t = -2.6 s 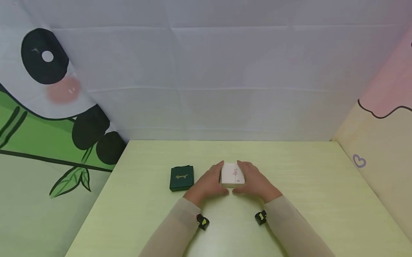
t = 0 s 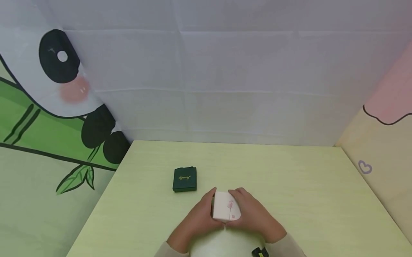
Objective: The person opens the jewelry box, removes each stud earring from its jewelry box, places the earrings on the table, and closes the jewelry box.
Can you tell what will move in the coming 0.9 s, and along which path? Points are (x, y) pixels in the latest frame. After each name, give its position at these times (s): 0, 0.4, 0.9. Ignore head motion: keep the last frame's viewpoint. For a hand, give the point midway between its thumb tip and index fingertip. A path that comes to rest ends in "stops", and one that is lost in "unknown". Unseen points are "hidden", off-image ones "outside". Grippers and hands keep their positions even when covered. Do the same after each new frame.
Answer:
white jewelry box lid with pink flower print: (226, 206) (227, 210) (223, 219)
white jewelry box base with black insert: (223, 219) (225, 221) (219, 230)
left hand: (215, 204) (216, 208) (211, 217)
right hand: (220, 207) (223, 210) (219, 219)

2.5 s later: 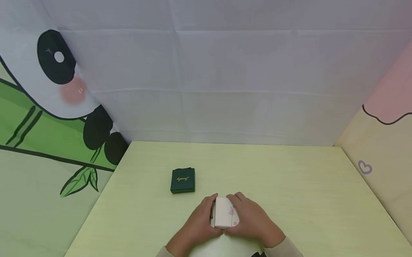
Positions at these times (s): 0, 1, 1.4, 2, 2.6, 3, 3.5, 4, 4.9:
white jewelry box lid with pink flower print: (227, 212) (231, 205) (233, 203) (237, 192) (240, 189) (246, 175) (251, 165) (256, 173) (256, 166)
left hand: (215, 210) (217, 206) (219, 205) (224, 196) (225, 196) (223, 192) (219, 196) (213, 206) (217, 200)
right hand: (219, 213) (224, 207) (227, 203) (231, 192) (233, 190) (239, 175) (245, 167) (250, 173) (249, 167)

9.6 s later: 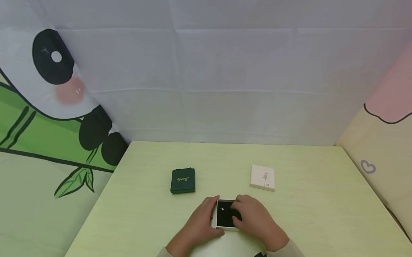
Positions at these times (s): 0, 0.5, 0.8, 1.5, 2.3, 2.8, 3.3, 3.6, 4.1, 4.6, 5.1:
small silver stud earring: hidden hidden hidden hidden hidden hidden hidden hidden hidden (245, 201) (259, 197)
right hand: (227, 212) (230, 211) (231, 210) (233, 211) (233, 211) (233, 212) (233, 212) (234, 210) (239, 203) (241, 202) (254, 197)

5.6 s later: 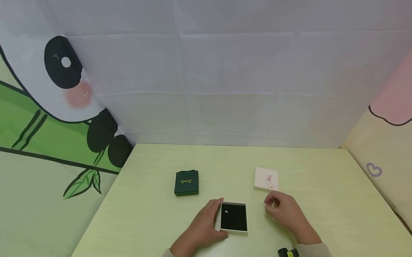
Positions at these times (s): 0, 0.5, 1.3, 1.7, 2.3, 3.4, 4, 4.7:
small silver stud earring: (265, 204) (268, 203) (268, 203) (269, 203) hidden (266, 214) stops
right hand: (261, 204) (263, 203) (263, 203) (264, 202) (261, 199) (221, 215) (218, 217) (216, 215)

